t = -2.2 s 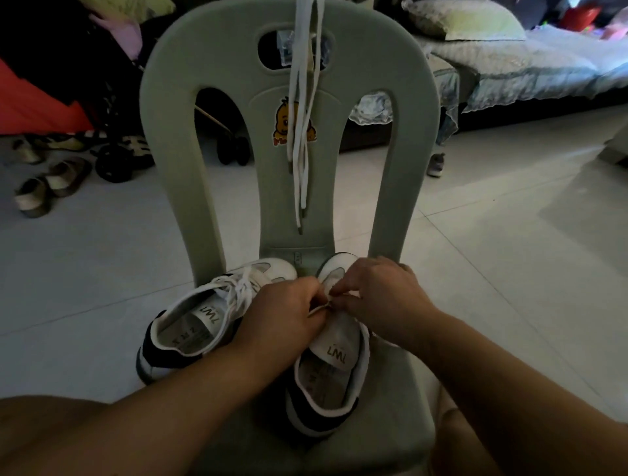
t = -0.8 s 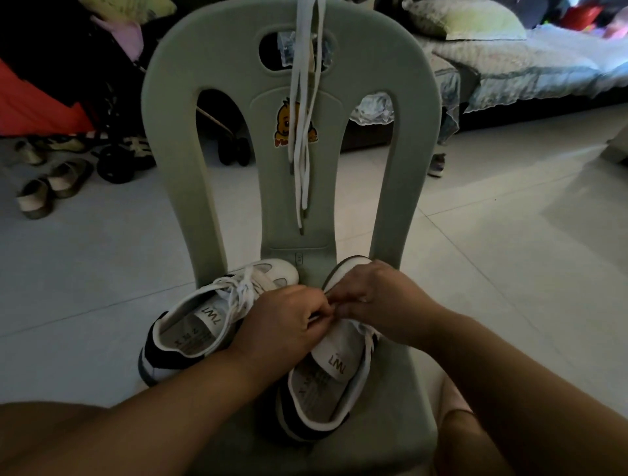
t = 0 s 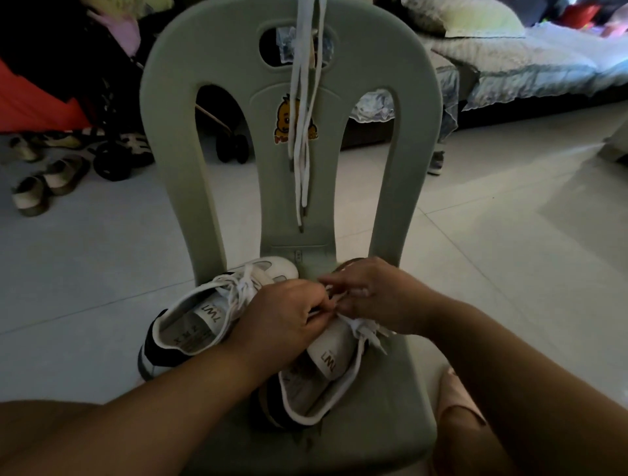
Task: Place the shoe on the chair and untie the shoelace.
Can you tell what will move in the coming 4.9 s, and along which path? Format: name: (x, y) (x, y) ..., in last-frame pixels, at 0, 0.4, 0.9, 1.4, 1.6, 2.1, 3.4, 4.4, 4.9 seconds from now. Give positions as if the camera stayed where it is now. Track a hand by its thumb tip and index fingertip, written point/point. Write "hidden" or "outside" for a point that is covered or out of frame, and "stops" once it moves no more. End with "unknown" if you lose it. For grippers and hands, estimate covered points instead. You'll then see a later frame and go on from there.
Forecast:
white sneaker with black stripes: (324, 351) (325, 346) (321, 350) (327, 349) (329, 354) (322, 353) (309, 357) (307, 360) (341, 344)
white shoelace: (361, 326) (367, 310) (337, 298) (370, 280) (352, 285) (404, 282) (334, 259) (330, 283) (351, 301)
left hand: (330, 311)/(327, 315) (326, 311)/(323, 314) (318, 298)/(313, 303) (319, 304)/(323, 302) (356, 299)/(359, 295) (328, 298)/(347, 290) (328, 263)/(328, 256) (324, 289)/(317, 274) (343, 336)/(342, 338)
right hand: (332, 301)/(311, 280) (385, 222)/(384, 231) (336, 326)/(352, 328) (370, 234)/(374, 265) (336, 265)/(341, 281) (420, 243)/(429, 253) (365, 233)/(357, 227) (334, 308)/(338, 321) (369, 292)/(369, 310)

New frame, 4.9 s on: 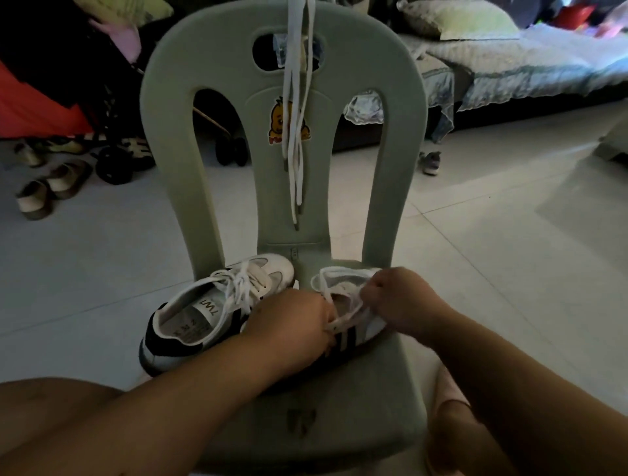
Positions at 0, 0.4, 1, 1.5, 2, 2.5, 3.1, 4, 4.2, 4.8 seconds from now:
white sneaker with black stripes: (334, 336) (335, 342) (332, 333) (320, 336) (314, 329) (314, 331) (313, 330) (306, 329) (305, 328) (315, 328)
white shoelace: (343, 294) (340, 309) (348, 283) (330, 288) (340, 264) (326, 281) (314, 276) (316, 281) (343, 300) (336, 272)
left hand: (336, 327)/(335, 330) (347, 315)/(343, 321) (329, 296)/(325, 318) (334, 291)/(325, 311) (322, 284)/(318, 300) (327, 284)/(322, 296) (324, 282)/(321, 291) (308, 289)/(304, 275) (301, 284)/(301, 284) (315, 286)/(313, 290)
right hand: (361, 286)/(361, 303) (333, 335)/(332, 311) (373, 265)/(367, 265) (331, 293)/(329, 294) (360, 284)/(355, 251) (339, 272)/(338, 276) (322, 284)/(318, 283) (325, 286)/(329, 288) (331, 277)/(335, 296) (349, 239)/(346, 214)

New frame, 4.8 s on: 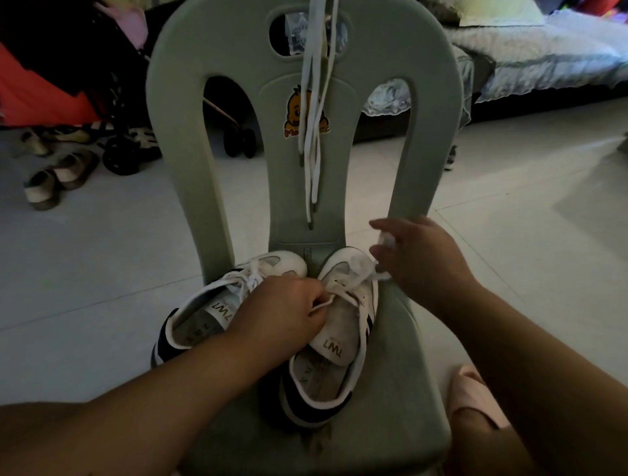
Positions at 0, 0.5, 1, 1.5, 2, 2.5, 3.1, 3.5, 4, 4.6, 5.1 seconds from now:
white sneaker with black stripes: (334, 339) (328, 350) (329, 345) (324, 348) (325, 346) (325, 346) (325, 346) (323, 347) (330, 343) (335, 358) (343, 340)
white shoelace: (355, 277) (332, 289) (365, 307) (360, 300) (366, 300) (346, 280) (364, 285) (324, 283) (333, 289) (352, 305) (362, 292)
left hand: (333, 294)/(330, 297) (329, 302)/(324, 309) (324, 302)/(328, 291) (342, 298)/(348, 290) (342, 271)/(351, 268) (271, 197)/(286, 181) (305, 244)/(315, 232) (319, 305)/(311, 307) (331, 287)/(326, 297) (339, 308)/(336, 318) (332, 302)/(331, 314)
right hand: (370, 242)/(367, 215) (337, 276)/(339, 288) (372, 299)/(384, 306) (358, 312)/(359, 310) (365, 283)/(361, 285) (411, 271)/(414, 275) (410, 266)/(413, 274) (330, 285)/(329, 285) (344, 278)/(342, 285) (354, 290)/(341, 266) (381, 259)/(375, 245)

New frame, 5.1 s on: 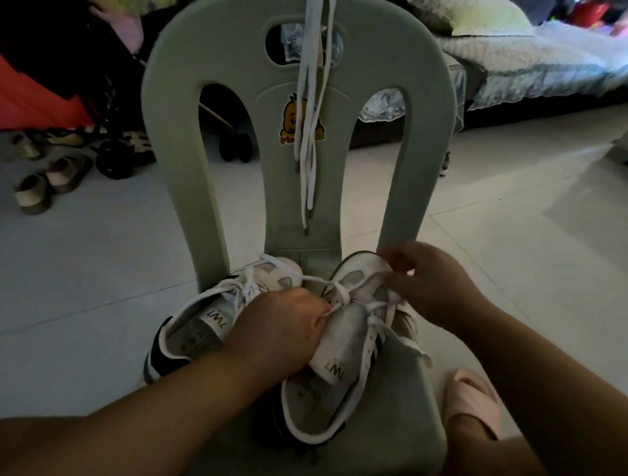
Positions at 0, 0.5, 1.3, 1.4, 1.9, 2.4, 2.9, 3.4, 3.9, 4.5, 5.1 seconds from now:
white sneaker with black stripes: (339, 348) (331, 356) (329, 354) (331, 353) (335, 354) (334, 353) (332, 357) (314, 351) (319, 360) (320, 357) (324, 368)
white shoelace: (358, 299) (357, 306) (368, 317) (371, 314) (374, 326) (370, 322) (376, 326) (367, 311) (351, 295) (331, 296) (337, 306)
left hand: (327, 310)/(327, 322) (331, 311)/(332, 322) (330, 308)/(328, 319) (329, 309)/(326, 322) (331, 312)/(330, 324) (330, 309)/(328, 320) (332, 315)/(327, 327) (319, 294)/(316, 296) (363, 305)/(333, 318) (342, 318)/(345, 317) (350, 333)/(356, 330)
right hand: (377, 266)/(370, 252) (350, 281)/(356, 283) (354, 272)/(352, 276) (372, 255)/(371, 259) (335, 302)/(338, 298) (351, 302)/(344, 265) (340, 306)/(346, 302) (365, 298)/(374, 298) (358, 278)/(358, 283) (343, 309)/(347, 314) (345, 302)/(360, 313)

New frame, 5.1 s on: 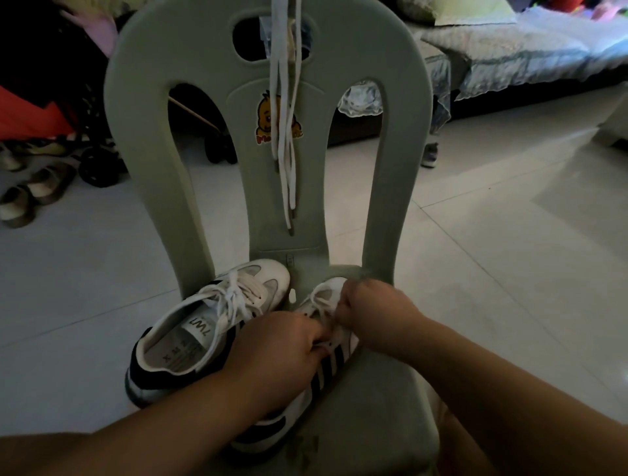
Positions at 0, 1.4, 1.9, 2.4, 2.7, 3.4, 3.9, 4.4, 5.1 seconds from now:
white sneaker with black stripes: (309, 371) (307, 357) (308, 354) (317, 344) (319, 344) (332, 348) (320, 349) (323, 313) (324, 304)
white shoelace: (322, 306) (324, 293) (323, 287) (373, 271) (336, 279) (384, 303) (354, 297) (363, 310) (369, 327)
left hand: (336, 334)/(343, 330) (325, 309)/(337, 300) (323, 307)/(333, 298) (325, 304)/(334, 288) (328, 307)/(337, 294) (345, 310)/(352, 311) (321, 301)/(320, 298) (306, 267)/(320, 259) (309, 262)/(323, 246)
right hand: (331, 301)/(345, 312) (328, 304)/(318, 292) (337, 299)/(318, 281) (430, 204)/(421, 204) (345, 301)/(332, 287) (397, 280)/(407, 290) (353, 287)/(362, 275) (384, 309)/(381, 317) (332, 252)/(336, 236)

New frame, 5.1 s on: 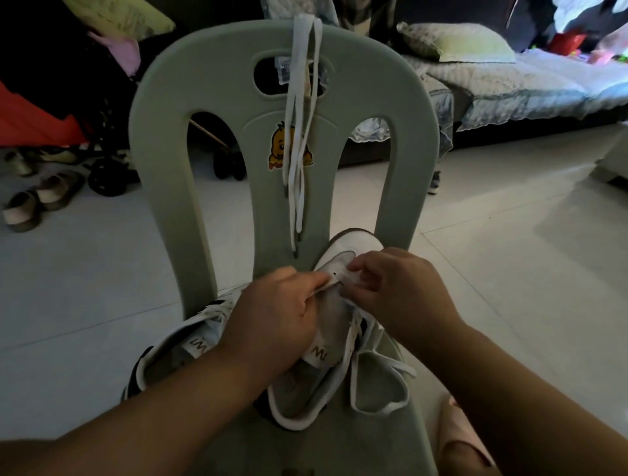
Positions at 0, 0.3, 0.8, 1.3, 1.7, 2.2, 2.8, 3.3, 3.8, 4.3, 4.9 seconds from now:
white sneaker with black stripes: (327, 332) (327, 345) (334, 348) (328, 368) (327, 375) (324, 375) (321, 374) (318, 366) (318, 353) (317, 359) (313, 367)
white shoelace: (371, 358) (370, 364) (380, 322) (371, 364) (376, 360) (369, 358) (370, 363) (371, 360) (368, 365) (366, 360) (370, 363)
left hand: (314, 289)/(328, 273) (327, 308)/(342, 295) (322, 310)/(335, 296) (327, 326)/(335, 311) (326, 339)/(339, 326) (314, 332)/(331, 321) (314, 333)/(332, 320) (311, 329)/(328, 320) (305, 307)/(322, 292) (304, 305)/(321, 291) (353, 340)/(335, 322)
right hand: (337, 280)/(342, 263) (339, 277)/(341, 285) (404, 249)/(403, 259) (336, 299)/(331, 299) (364, 285)/(353, 255) (367, 256)/(362, 262) (341, 300)/(337, 296) (361, 252)/(363, 261) (349, 326)/(353, 331) (351, 284)/(351, 293) (356, 277)/(354, 263)

